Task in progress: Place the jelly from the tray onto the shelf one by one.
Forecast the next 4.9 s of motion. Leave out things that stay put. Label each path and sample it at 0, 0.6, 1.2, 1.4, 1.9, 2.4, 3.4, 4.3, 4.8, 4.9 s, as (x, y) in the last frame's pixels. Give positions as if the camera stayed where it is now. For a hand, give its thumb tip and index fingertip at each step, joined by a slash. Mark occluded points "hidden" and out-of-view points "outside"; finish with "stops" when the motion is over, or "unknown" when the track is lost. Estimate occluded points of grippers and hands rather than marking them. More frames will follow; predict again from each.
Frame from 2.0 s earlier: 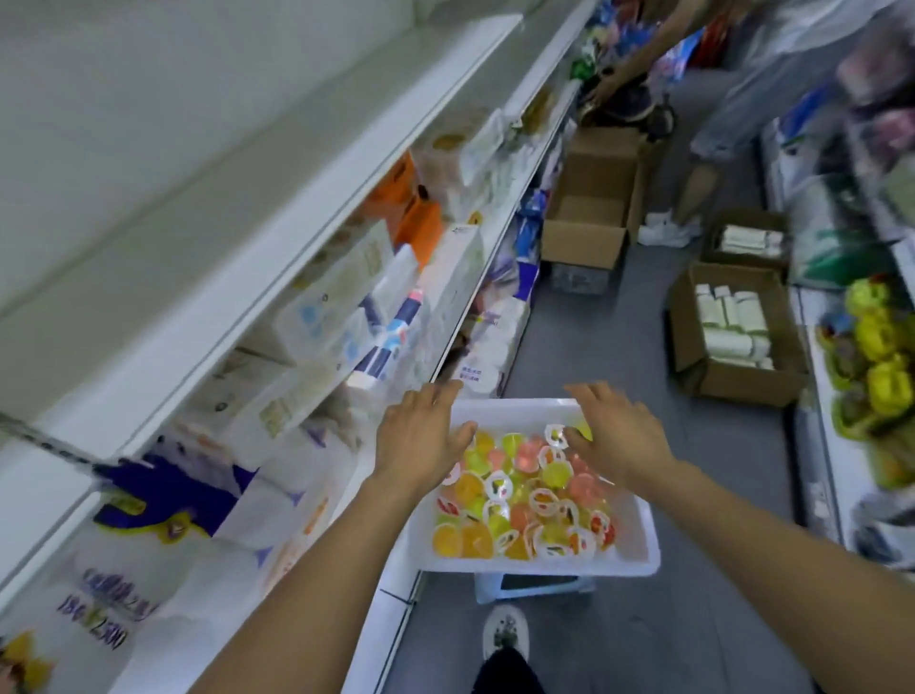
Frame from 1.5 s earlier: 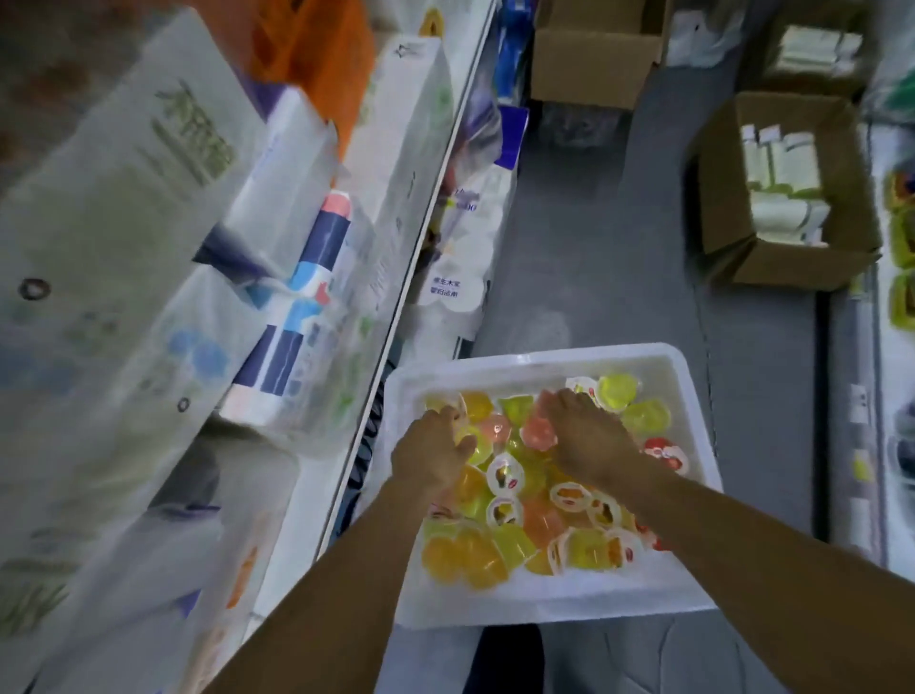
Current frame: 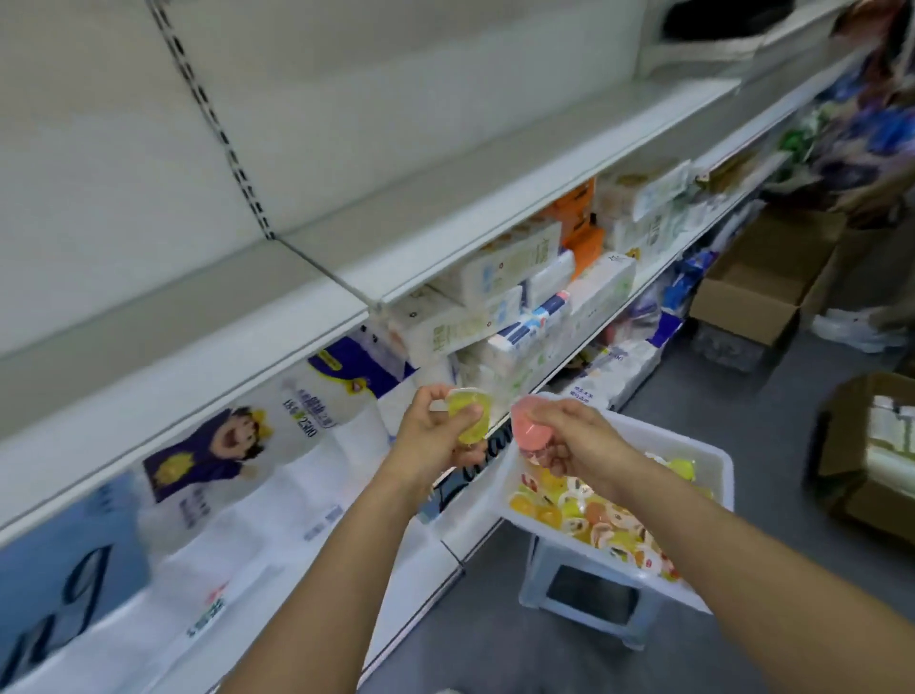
pink jelly cup: (530, 424) (132, 439) outside outside outside outside stops
yellow-green jelly cup: (469, 414) (31, 454) outside outside outside outside hidden hidden hidden hidden
left hand: (478, 410)/(463, 401) (4, 458)/outside outside outside outside outside (501, 438)/(485, 379) (588, 517)/(579, 494) (589, 503)/(579, 485) (591, 492)/(579, 476)
right hand: (527, 411)/(532, 417) (96, 446)/(134, 416) outside outside outside outside (600, 423)/(606, 385) (622, 547)/(617, 519) (627, 530)/(628, 506) (624, 515)/(631, 494)

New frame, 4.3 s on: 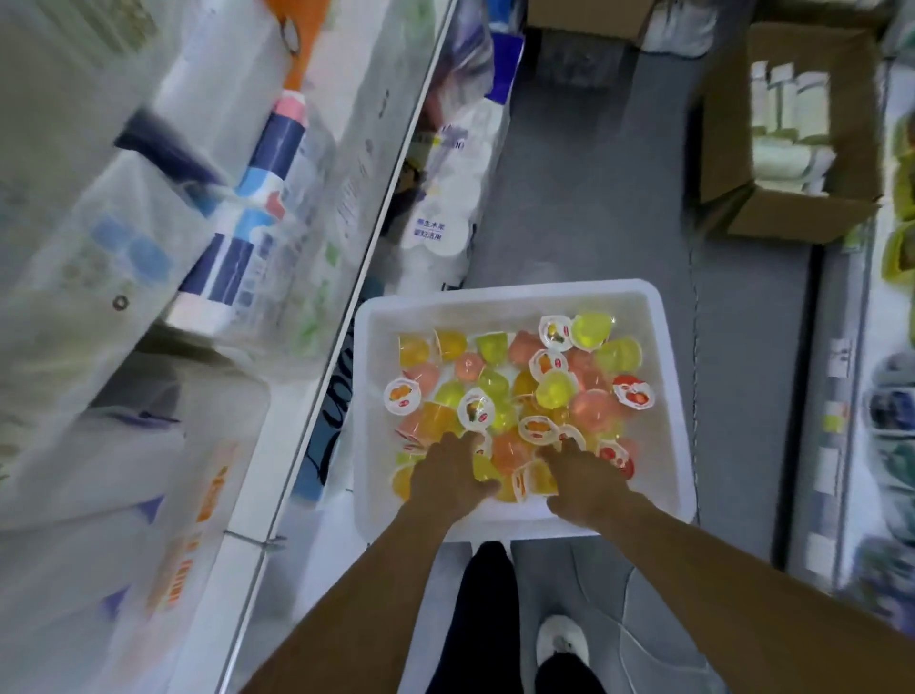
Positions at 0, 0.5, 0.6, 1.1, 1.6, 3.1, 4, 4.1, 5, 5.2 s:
yellow-green jelly cup: hidden (558, 465) (565, 463) outside hidden hidden hidden hidden hidden hidden
yellow-green jelly cup: hidden (475, 459) (472, 458) outside hidden hidden hidden hidden hidden hidden
left hand: (502, 482)/(478, 437) (498, 465)/(474, 433) (497, 466)/(470, 434) outside unknown
right hand: (557, 495)/(537, 446) (558, 478)/(548, 434) (553, 479)/(551, 431) outside unknown

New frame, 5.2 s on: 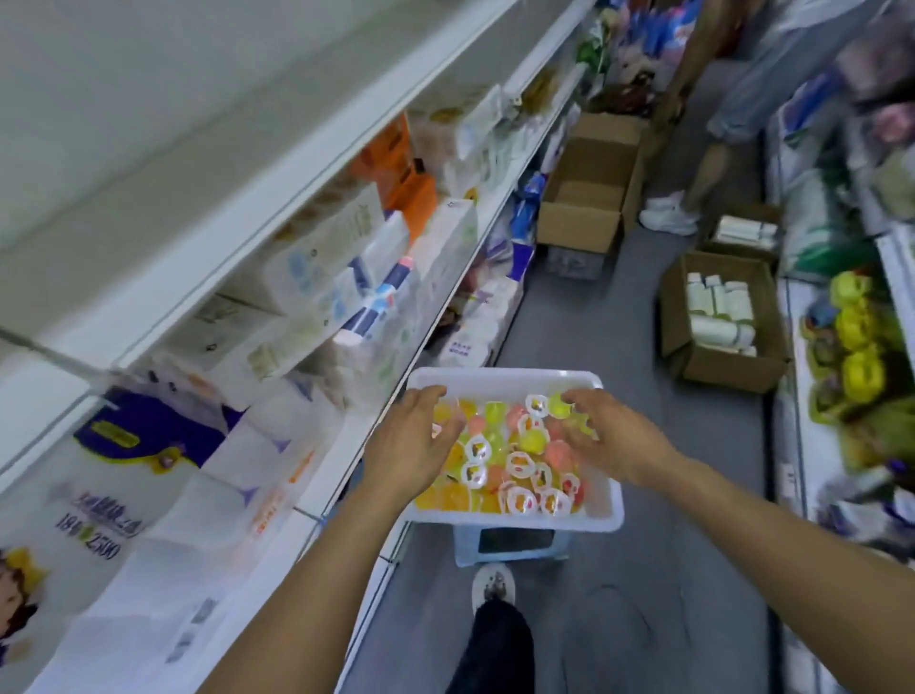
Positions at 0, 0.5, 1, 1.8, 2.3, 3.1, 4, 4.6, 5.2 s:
orange jelly cup: hidden hidden hidden (456, 458) (51, 612) outside outside stops
orange jelly cup: hidden hidden hidden (392, 455) outside hidden hidden hidden hidden
left hand: (459, 412)/(443, 384) (449, 422)/(444, 417) (441, 469)/(449, 444) (427, 481)/(389, 452) (41, 667)/outside unknown
right hand: (560, 427)/(562, 394) (525, 462)/(515, 444) (521, 463)/(513, 458) (438, 429)/(448, 450) outside/(46, 600) unknown

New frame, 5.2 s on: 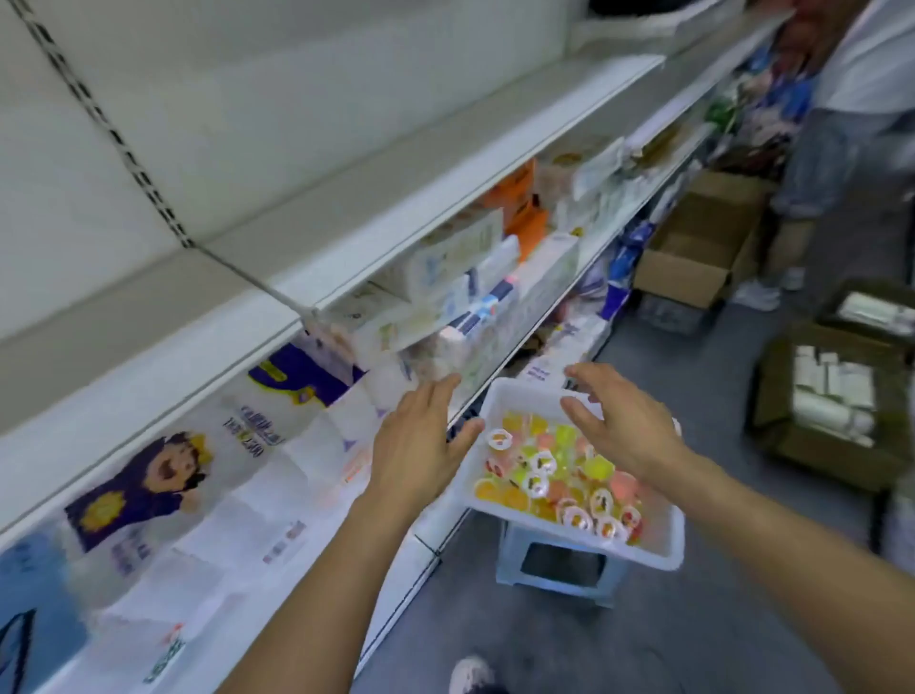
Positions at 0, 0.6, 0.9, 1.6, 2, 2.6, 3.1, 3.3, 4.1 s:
pink jelly cup: hidden hidden (559, 480) (560, 439) (505, 401) (69, 364) outside outside outside
orange jelly cup: (499, 439) (499, 439) (500, 435) (504, 422) (425, 421) outside outside outside outside
left hand: (480, 415)/(457, 373) (520, 441)/(509, 427) (494, 459)/(503, 433) (513, 434)/(511, 408) (440, 412)/(428, 405) outside outside outside outside
right hand: (565, 398)/(564, 369) (569, 459)/(578, 452) (557, 486)/(565, 490) (549, 446)/(562, 433) (486, 399)/(509, 394) (3, 400)/(48, 341) outside outside outside

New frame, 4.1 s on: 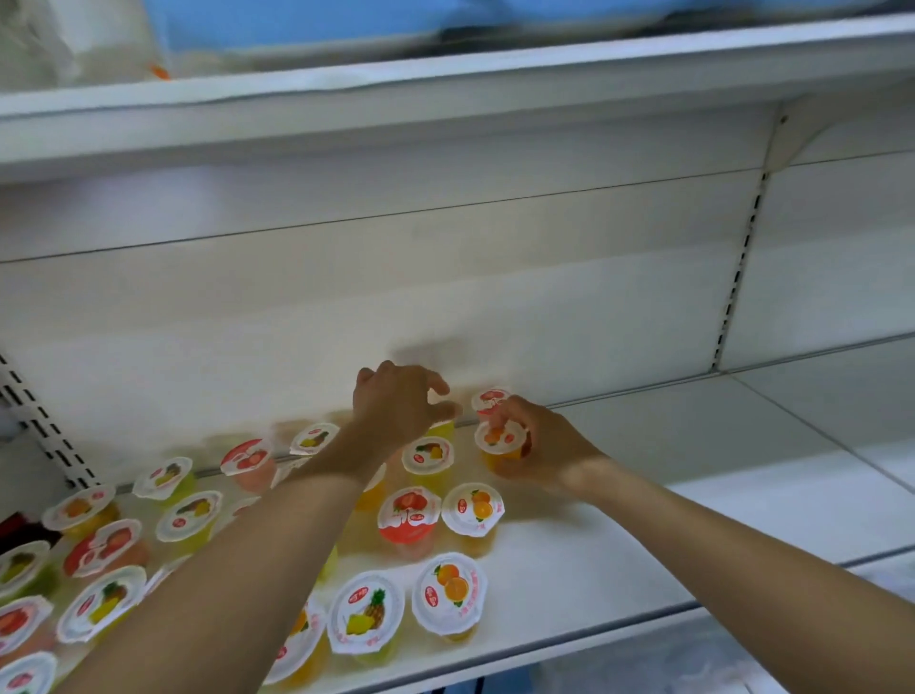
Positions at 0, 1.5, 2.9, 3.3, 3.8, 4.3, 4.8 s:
orange jelly cup: (502, 441) hidden hidden hidden hidden (478, 445) (478, 445)
yellow-green jelly cup: hidden hidden outside outside outside outside (712, 550)
orange jelly cup: hidden hidden outside outside outside outside (631, 557)
left hand: (460, 396)/(444, 386) outside outside outside outside outside (712, 593)/(654, 528)
right hand: (487, 460)/(485, 421) outside outside outside outside outside (709, 576)/(688, 513)

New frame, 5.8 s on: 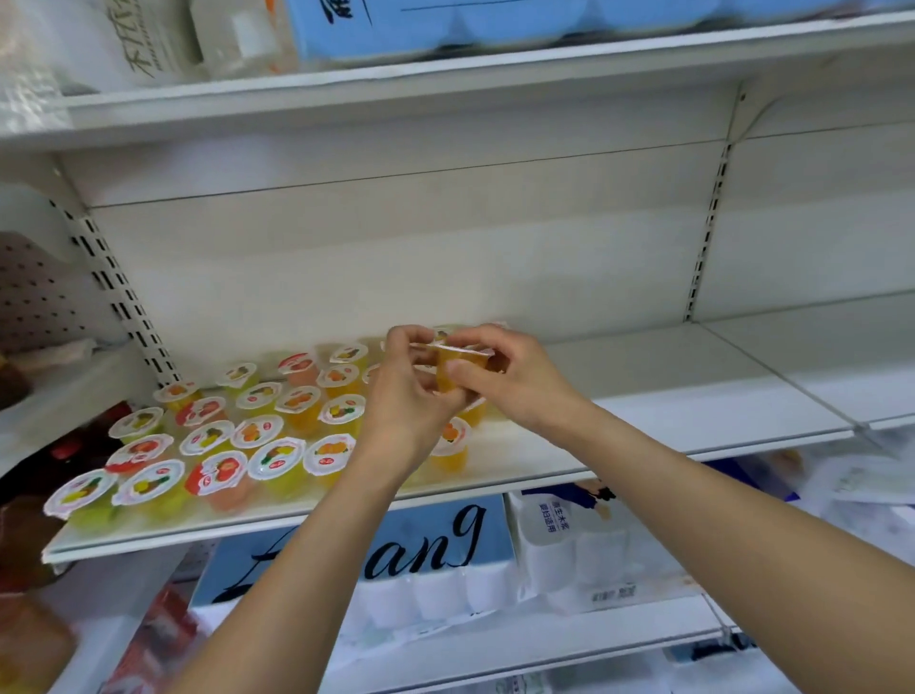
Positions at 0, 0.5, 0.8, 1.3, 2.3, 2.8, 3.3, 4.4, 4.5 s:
orange jelly cup: (460, 365) (501, 432) (496, 437) stops
orange jelly cup: hidden hidden hidden hidden hidden hidden outside (792, 372) (717, 367)
orange jelly cup: hidden hidden hidden hidden outside outside outside (788, 360) (700, 341)
left hand: (482, 381)/(440, 336) (460, 447)/(453, 416) (506, 442)/(484, 394) outside/(897, 449) outside outside outside (804, 364)/(748, 342) (719, 343)/(657, 317)
right hand: (444, 365)/(441, 341) (490, 452)/(485, 417) (518, 441)/(517, 392) outside outside outside outside (792, 374)/(773, 343) (710, 374)/(703, 337)

